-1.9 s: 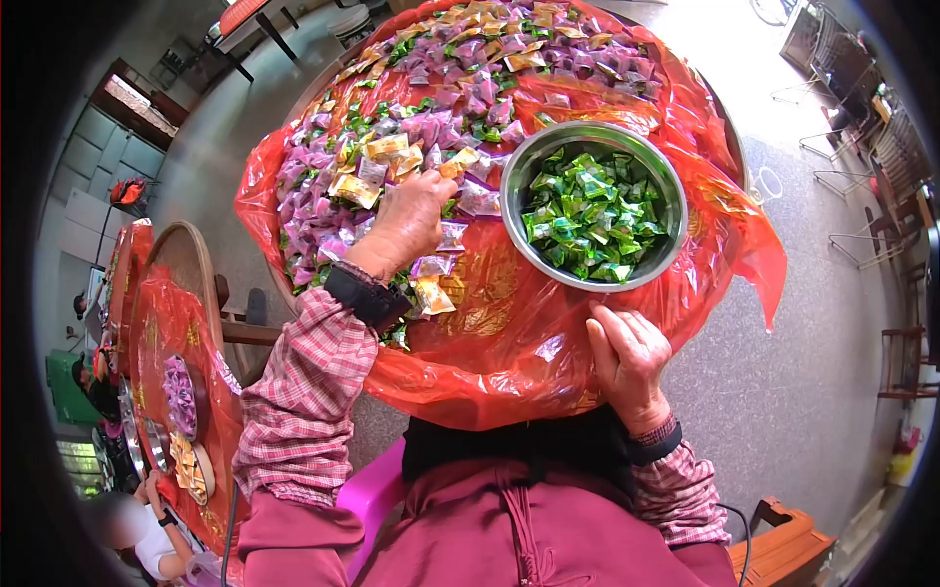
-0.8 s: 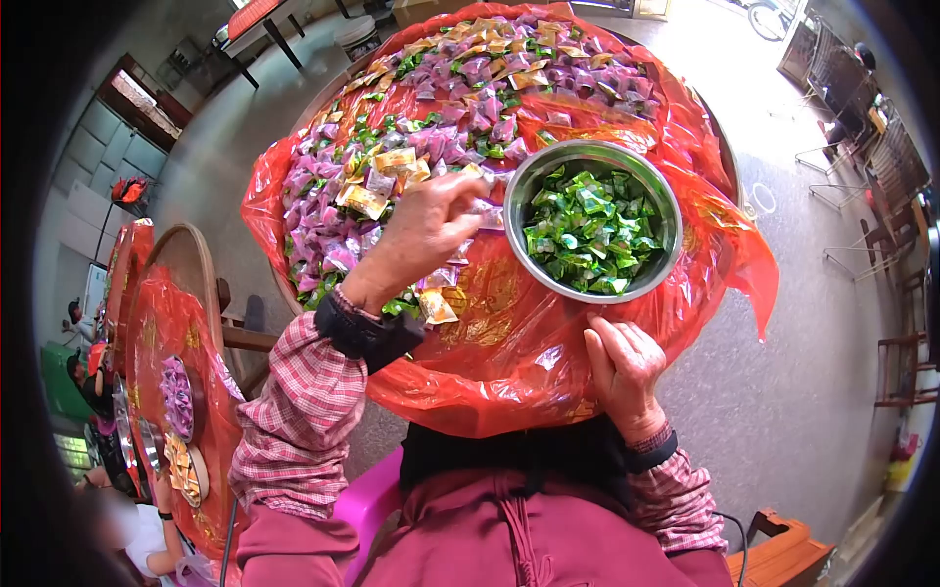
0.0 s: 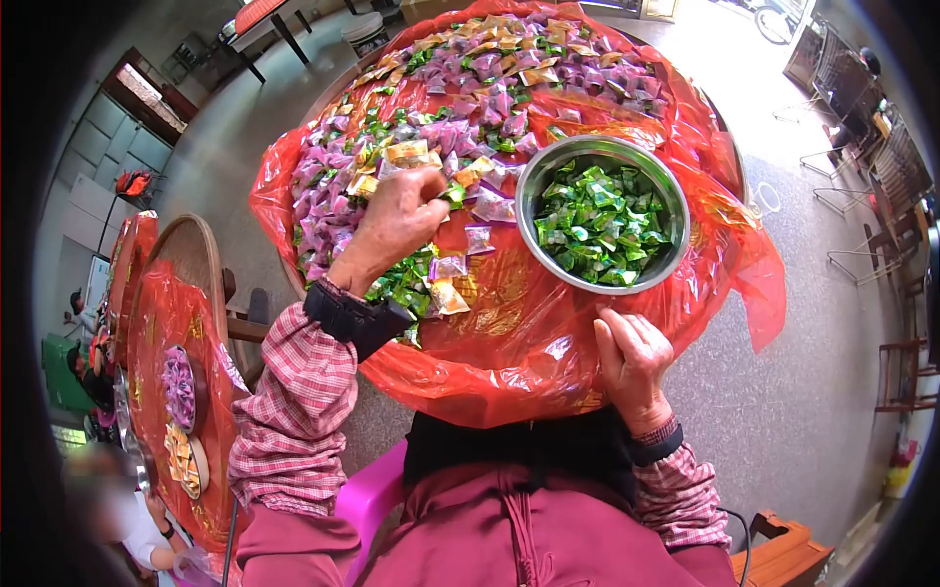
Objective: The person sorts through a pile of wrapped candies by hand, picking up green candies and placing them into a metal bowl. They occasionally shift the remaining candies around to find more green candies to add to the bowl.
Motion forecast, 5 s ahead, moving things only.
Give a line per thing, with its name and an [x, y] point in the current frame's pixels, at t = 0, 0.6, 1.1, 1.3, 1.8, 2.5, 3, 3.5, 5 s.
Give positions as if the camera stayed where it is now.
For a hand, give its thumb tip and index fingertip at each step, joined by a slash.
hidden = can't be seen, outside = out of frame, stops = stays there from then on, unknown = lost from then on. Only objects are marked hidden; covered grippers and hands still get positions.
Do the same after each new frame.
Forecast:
green wrapped candy: hidden hidden hidden hidden [385, 303] [376, 293] [526, 221] hidden hidden
left hand: [445, 208]/[441, 205] [436, 250]/[433, 233] [396, 331]/[389, 307] [398, 330]/[390, 300] [394, 327]/[388, 297] [374, 301]/[379, 285] [480, 224]/[487, 202] [413, 312]/[419, 288] [413, 316]/[404, 300]
right hand: [596, 323]/[603, 311] [598, 322]/[604, 311] [605, 331]/[606, 309] [589, 355]/[598, 324] [497, 359]/[500, 331] [504, 366]/[511, 340] stops

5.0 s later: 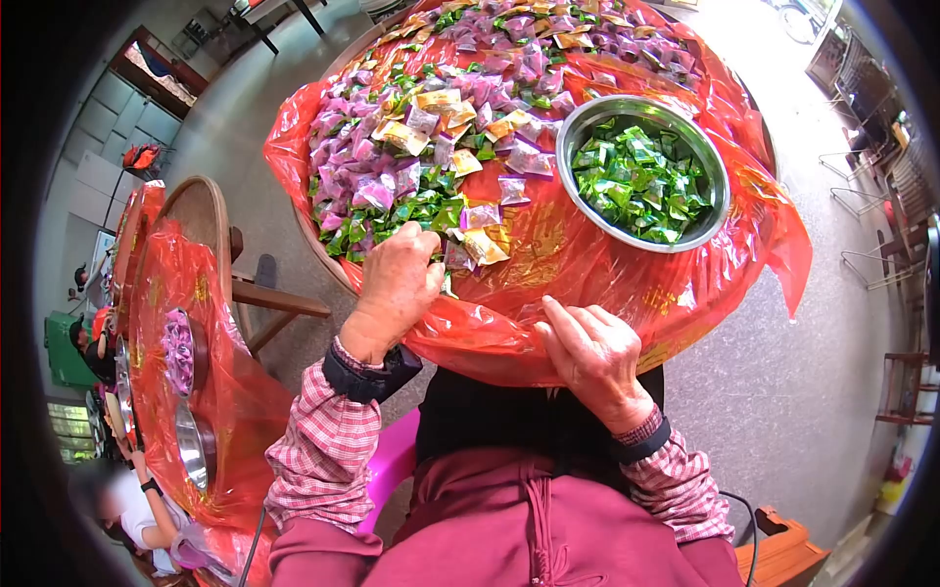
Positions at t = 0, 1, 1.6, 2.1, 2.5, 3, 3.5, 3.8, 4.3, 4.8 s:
green wrapped candy: hidden hidden [446, 283] [461, 201] hidden hidden hidden hidden hidden hidden
green wrapped candy: hidden hidden hidden hidden hidden [403, 279] [400, 265] [553, 166] hidden hidden
green wrapped candy: hidden hidden hidden hidden hidden [429, 282] [429, 282] [429, 280] [431, 278] [409, 232]
left hand: [439, 268]/[430, 250] [518, 183]/[523, 169] [454, 297]/[433, 279] [485, 215]/[462, 206] [461, 177]/[463, 156] [408, 294]/[402, 267] [413, 276]/[396, 260] [549, 185]/[545, 169] [416, 285]/[431, 263] [408, 243]/[402, 235]

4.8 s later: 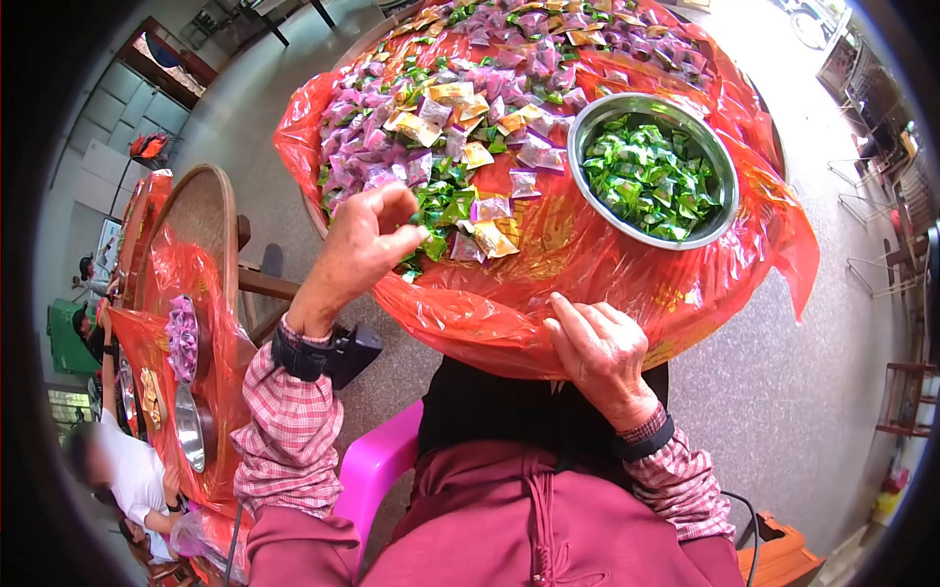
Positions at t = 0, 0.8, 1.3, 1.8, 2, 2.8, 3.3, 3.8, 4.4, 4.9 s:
green wrapped candy: hidden [434, 241] [434, 191] hidden hidden hidden hidden hidden hidden hidden
left hand: [419, 233]/[413, 224] [413, 250]/[426, 225] [437, 205]/[432, 203] [594, 185]/[598, 154] [641, 467]/[691, 434] outside [536, 382]/[566, 359] [519, 289]/[510, 294] [509, 312]/[490, 328] [506, 312]/[488, 304]
right hand: [548, 325]/[559, 297] [548, 325]/[560, 298] [547, 324]/[559, 298] [553, 323]/[560, 296] [550, 325]/[559, 294] [549, 322]/[558, 296] [548, 325]/[560, 295] [546, 340]/[561, 307] [551, 358]/[553, 323] [544, 360]/[542, 326]

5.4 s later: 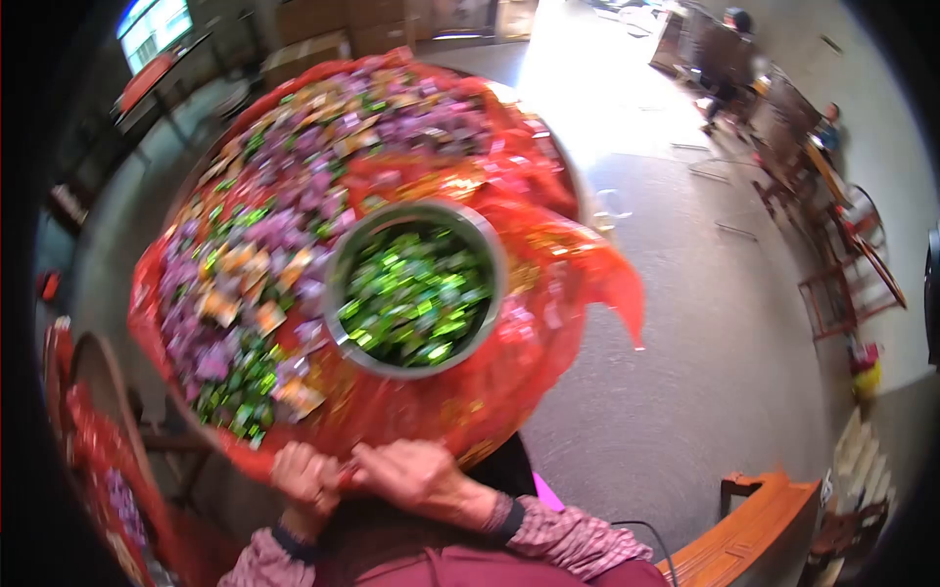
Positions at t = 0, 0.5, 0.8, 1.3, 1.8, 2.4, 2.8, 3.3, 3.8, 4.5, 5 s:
pile of mixed wrapped candies: [235, 316] [235, 316] [235, 316] [235, 316] [235, 316] [235, 316] [250, 319] [250, 327] [236, 345] [247, 345] [245, 330]
left hand: [332, 461]/[324, 474] [334, 459]/[324, 474] [333, 461]/[325, 472] [335, 462]/[323, 477] [340, 464]/[320, 479] [171, 278]/[157, 263] [198, 258]/[192, 254] [225, 304]/[216, 284] [170, 363]/[158, 343] [232, 391]/[208, 358] [268, 457]/[257, 443]
right hand: [366, 473]/[365, 448] [363, 462]/[362, 448] [367, 462]/[367, 449] [364, 461]/[362, 443] [349, 443]/[339, 421] [357, 451]/[346, 431] [359, 452]/[346, 430] [356, 454]/[344, 431] [355, 455]/[343, 432] [354, 453]/[341, 435] [355, 455]/[347, 439]

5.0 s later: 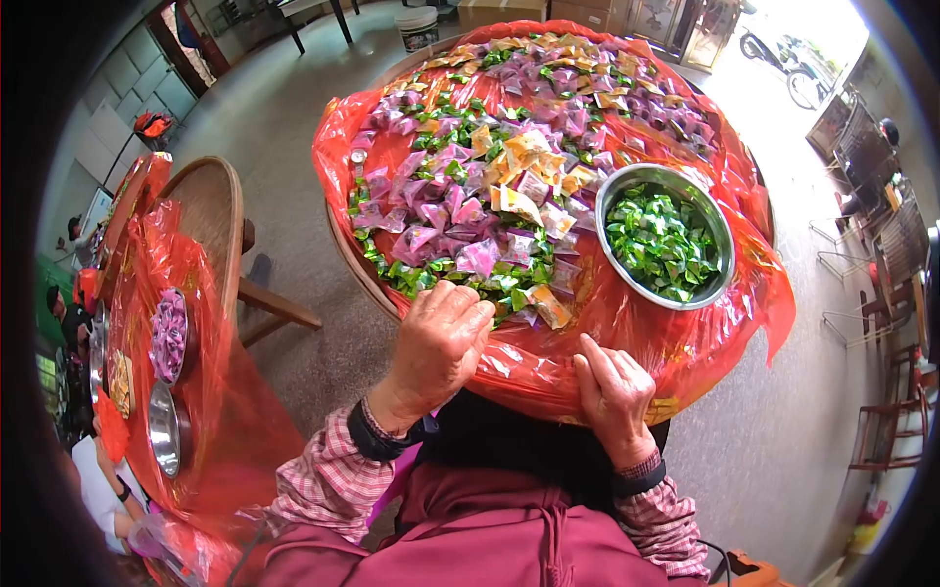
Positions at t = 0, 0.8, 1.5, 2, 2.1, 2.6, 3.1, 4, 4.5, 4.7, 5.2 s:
green wrapped candy: hidden hidden hidden [502, 297] [494, 292] [650, 229] hidden hidden hidden hidden hidden
green wrapped candy: hidden hidden hidden hidden hidden hidden hidden [508, 288] [490, 285] [520, 262] hidden
left hand: [485, 327]/[489, 307] [469, 295]/[472, 277] [519, 298]/[525, 277] [495, 309]/[492, 300] [484, 301]/[481, 299] [628, 245]/[632, 211] [522, 308]/[518, 293] [502, 295]/[520, 273] [489, 296]/[496, 277] [518, 274]/[514, 265] [592, 238]/[597, 212]

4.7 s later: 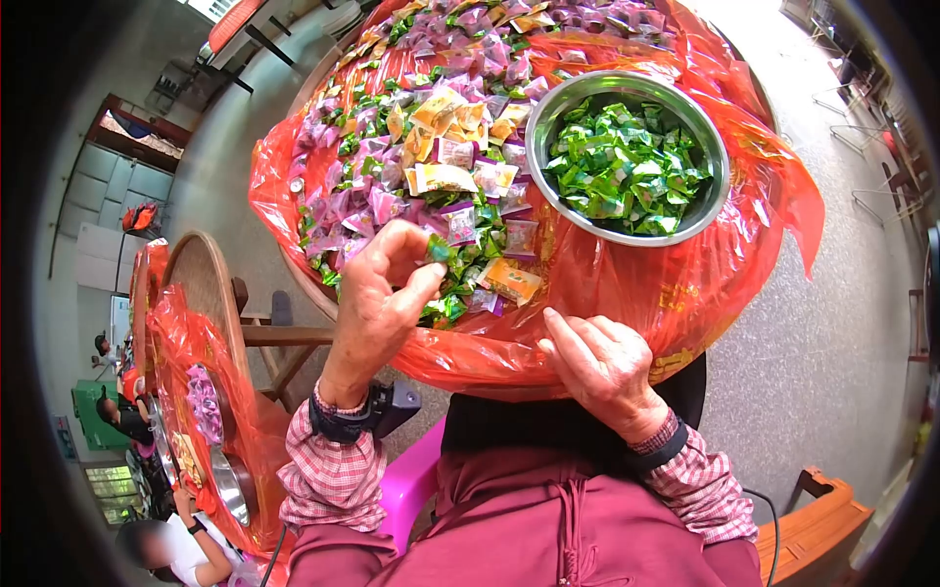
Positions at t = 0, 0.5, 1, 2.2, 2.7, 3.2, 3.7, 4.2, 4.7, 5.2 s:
green wrapped candy: hidden hidden hidden hidden hidden [446, 307] [446, 297] [564, 140] hidden hidden
left hand: [440, 266]/[432, 257] [499, 198]/[499, 162] [426, 316]/[430, 292] [603, 233]/[606, 203] [619, 161]/[624, 129] [414, 310]/[413, 293] [453, 311]/[446, 287] [552, 157]/[554, 126] [462, 299]/[469, 263] [453, 295]/[451, 270]

